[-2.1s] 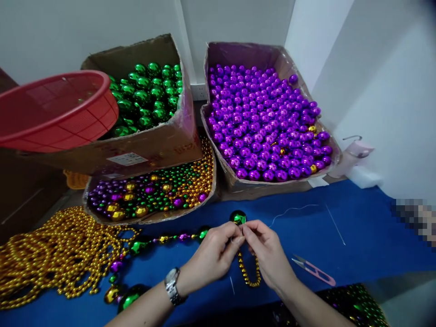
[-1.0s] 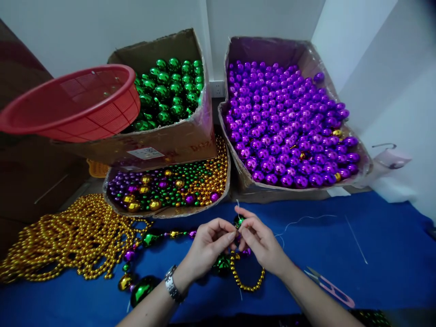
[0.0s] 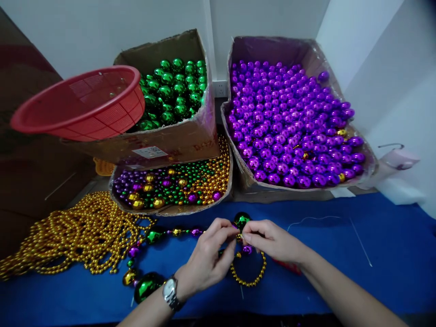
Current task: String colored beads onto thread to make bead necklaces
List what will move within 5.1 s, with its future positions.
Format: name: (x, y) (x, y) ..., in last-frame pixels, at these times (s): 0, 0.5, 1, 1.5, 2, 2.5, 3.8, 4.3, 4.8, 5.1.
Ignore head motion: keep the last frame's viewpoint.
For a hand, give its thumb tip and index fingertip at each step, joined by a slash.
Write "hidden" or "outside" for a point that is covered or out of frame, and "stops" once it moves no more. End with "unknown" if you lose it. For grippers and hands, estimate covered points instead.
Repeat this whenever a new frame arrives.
left hand: (233, 244)/(245, 234) (226, 243)/(242, 233) (236, 236)/(240, 241) (217, 234)/(217, 244) (224, 226)/(222, 238) (232, 226)/(240, 230) (232, 231)/(232, 238) (226, 228)/(229, 232) (226, 227)/(229, 231) (230, 230)/(233, 233)
right hand: (245, 236)/(245, 247) (250, 234)/(250, 243) (251, 231)/(251, 238) (278, 219)/(279, 232) (265, 223)/(269, 237) (247, 226)/(242, 228) (227, 241)/(228, 247) (236, 237)/(231, 238) (238, 235)/(236, 232) (241, 237)/(232, 236)

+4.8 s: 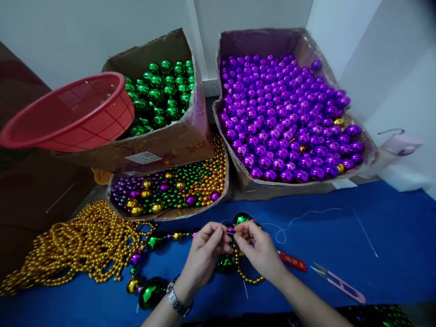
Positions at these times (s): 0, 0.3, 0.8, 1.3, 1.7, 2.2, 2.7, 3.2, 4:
green, purple and gold bead necklace: (196, 258) (196, 259) (197, 261) (199, 259) (199, 261) (200, 260) (203, 260) (203, 263) (203, 264)
left hand: (223, 228)/(227, 232) (228, 231)/(231, 234) (229, 232)/(233, 235) (218, 231)/(219, 242) (229, 231)/(227, 242) (221, 235)/(224, 246) (250, 235)/(257, 241) (252, 232)/(256, 235) (260, 231)/(262, 233)
right hand: (237, 235)/(235, 232) (240, 237)/(231, 237) (242, 240)/(242, 244) (270, 217)/(270, 225) (263, 216)/(268, 223) (254, 229)/(256, 236) (259, 235)/(258, 247) (269, 221)/(262, 228) (259, 245)/(256, 244)

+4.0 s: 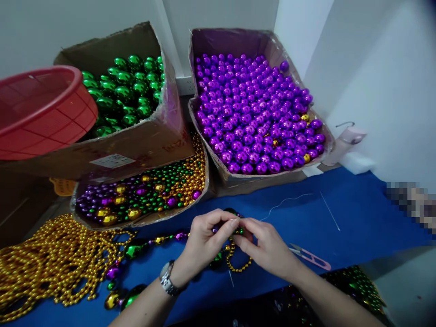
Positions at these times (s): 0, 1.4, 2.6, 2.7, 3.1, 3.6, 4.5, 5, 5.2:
green, purple and gold bead necklace: (181, 262) (207, 238) (186, 247) (187, 247) (191, 243) (190, 245) (185, 247) stops
pink thread snips: (311, 258) (313, 247) (253, 216) (254, 218) (296, 230) (303, 233) stops
red lighter: (269, 243) (269, 243) (269, 243) (269, 243) (269, 243) (274, 240) (251, 229) (249, 215) (247, 215)
left hand: (236, 222)/(239, 224) (242, 223)/(245, 215) (247, 238)/(251, 215) (247, 238)/(251, 215) (243, 236)/(249, 210) (243, 234)/(247, 208) (237, 221)/(234, 204) (239, 227)/(235, 212) (239, 227)/(234, 211)
right hand: (236, 235)/(234, 235) (312, 251)/(306, 242) (254, 227)/(253, 234) (259, 225)/(256, 231) (293, 236)/(289, 228) (270, 245)/(266, 242) (245, 237)/(244, 230) (246, 213)/(246, 221) (242, 212)/(247, 222)

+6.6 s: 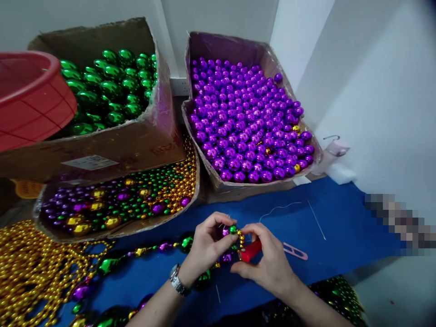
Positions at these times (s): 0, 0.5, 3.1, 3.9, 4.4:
red lighter: (251, 251) (266, 264) hidden (247, 272) (247, 272)
long white thread: (276, 208) (276, 208) (276, 208) (276, 208) (247, 224)
left hand: (237, 236)/(233, 227) (241, 245)/(242, 237) (240, 298)/(253, 305) outside outside
right hand: (233, 261)/(243, 233) (249, 245)/(243, 240) unknown

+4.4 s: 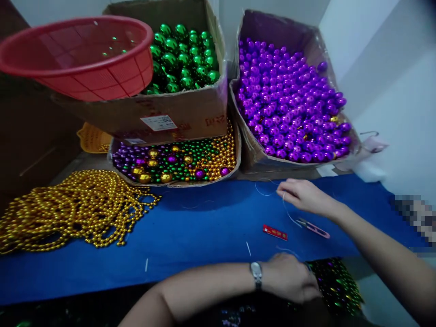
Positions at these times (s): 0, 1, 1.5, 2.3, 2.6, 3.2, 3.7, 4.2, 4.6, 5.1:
long white thread: (281, 194) (261, 188) (264, 182) (262, 182) (262, 180) (265, 194) (268, 194) (270, 201) (266, 202) (267, 204)
left hand: (320, 305)/(317, 300) (198, 207)/(202, 208) (215, 205)/(217, 209) (217, 216)/(224, 212) (206, 200)/(215, 195) (214, 211)/(213, 219) (216, 214)/(218, 221) (213, 209)/(217, 210) (213, 207)/(215, 212) (216, 215)/(215, 224)
right hand: (280, 194)/(281, 199) (245, 219)/(243, 217) (231, 201)/(231, 203) (222, 206)/(219, 209) (219, 205)/(215, 205) (235, 203)/(231, 204) (222, 215)/(216, 217) (220, 213)/(212, 205) (218, 218)/(213, 204) (216, 211)/(213, 215)

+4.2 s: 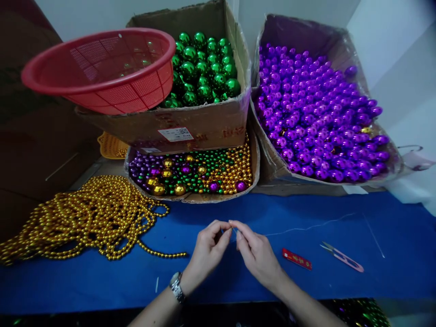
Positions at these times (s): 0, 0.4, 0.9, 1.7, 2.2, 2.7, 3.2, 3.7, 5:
long gold bead strand: (87, 220) (86, 219) (82, 221) (83, 221) (80, 222) (72, 227) (77, 227) (78, 227) (66, 240)
long white thread: (300, 229) (296, 230) (297, 233) (294, 228) (294, 230) (288, 233) (286, 233) (285, 212) hidden
left hand: (232, 231)/(236, 232) (232, 229)/(234, 233) (236, 241)/(234, 250) (231, 240)/(237, 237) (229, 230)/(228, 239) (234, 228)/(233, 239) (220, 224)/(221, 231) (211, 235)/(212, 242) (204, 240)/(205, 235)
right hand: (239, 235)/(230, 224) (237, 241)/(231, 224) (235, 233)/(231, 236) (238, 237)/(231, 237) (249, 216)/(246, 219) (243, 221)/(243, 220) (233, 236)/(234, 213) (304, 204)/(305, 212) unknown

